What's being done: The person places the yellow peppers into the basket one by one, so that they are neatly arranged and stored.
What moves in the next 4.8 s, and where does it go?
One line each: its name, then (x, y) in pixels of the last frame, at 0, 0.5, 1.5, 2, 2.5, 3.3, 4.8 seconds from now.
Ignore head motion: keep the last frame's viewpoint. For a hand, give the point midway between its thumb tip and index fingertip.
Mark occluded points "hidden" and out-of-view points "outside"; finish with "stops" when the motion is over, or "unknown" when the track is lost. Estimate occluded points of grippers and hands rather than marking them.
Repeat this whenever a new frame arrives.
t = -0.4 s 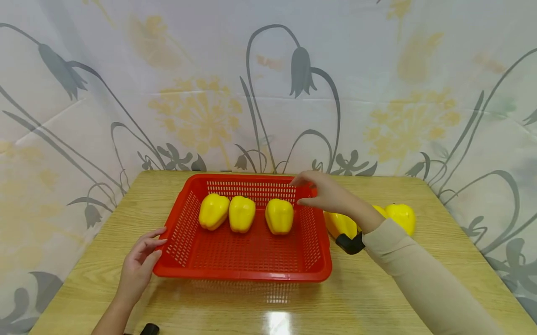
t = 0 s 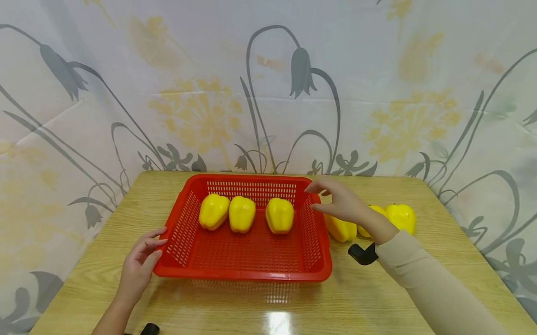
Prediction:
right hand: (311, 199) (331, 205) (369, 215) (388, 219) (402, 220) (401, 219) (406, 216)

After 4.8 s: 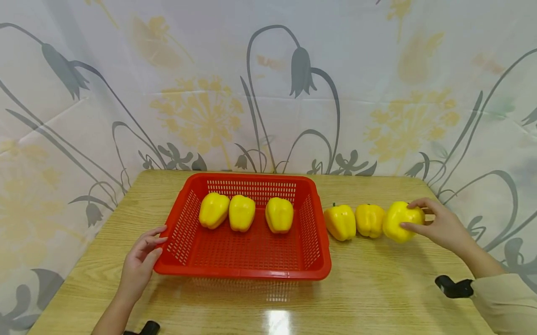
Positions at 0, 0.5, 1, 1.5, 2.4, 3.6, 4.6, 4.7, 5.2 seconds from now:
yellow bell pepper: (403, 221) (391, 219) (369, 215) (341, 213) (291, 207) (231, 219) (211, 242) (209, 243) (201, 244)
right hand: (405, 215) (395, 213) (372, 209) (347, 208) (298, 202) (233, 214) (215, 237) (215, 236) (211, 235)

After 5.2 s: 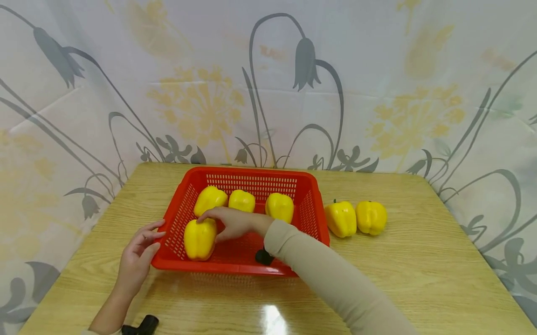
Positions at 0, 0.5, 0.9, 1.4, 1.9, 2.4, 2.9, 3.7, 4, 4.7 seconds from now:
right hand: (210, 230) (217, 212) (229, 204) (254, 202) (279, 202) (299, 203) (319, 206) (355, 209) (369, 211) (376, 218)

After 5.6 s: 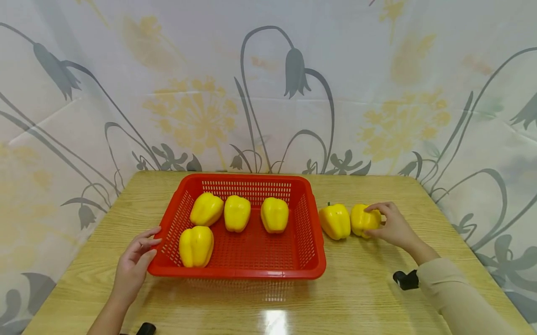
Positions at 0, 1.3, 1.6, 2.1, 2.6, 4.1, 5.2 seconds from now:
yellow bell pepper: (366, 221) (368, 205) (359, 203) (343, 200) (318, 200) (243, 221) (231, 244)
right hand: (366, 221) (370, 208) (362, 205) (346, 203) (324, 204) (246, 223) (239, 239)

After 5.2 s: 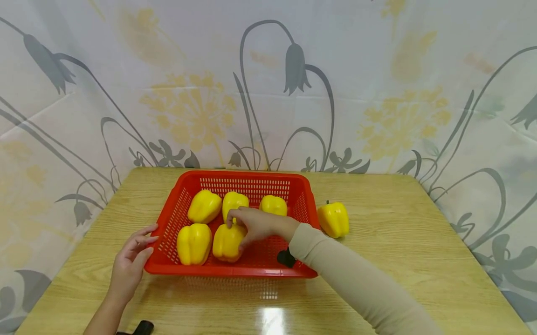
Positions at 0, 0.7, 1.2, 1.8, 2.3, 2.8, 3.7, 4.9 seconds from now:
right hand: (238, 237) (250, 221) (277, 221) (304, 219) (322, 218) (333, 211) (339, 213) (340, 205)

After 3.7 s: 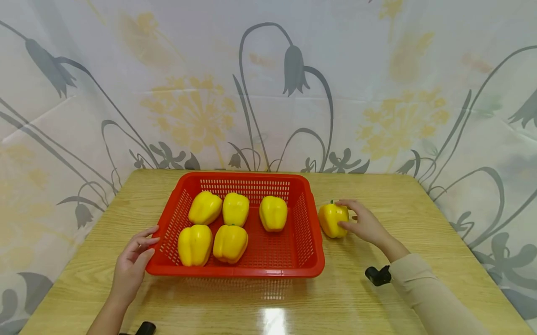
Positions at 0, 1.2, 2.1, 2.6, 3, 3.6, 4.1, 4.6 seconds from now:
yellow bell pepper: (334, 220) (336, 211) (327, 193) (301, 200) (276, 210) (262, 234) (265, 247) (265, 248)
right hand: (339, 213) (340, 205) (332, 187) (305, 193) (278, 201) (259, 227) (264, 231) (268, 205)

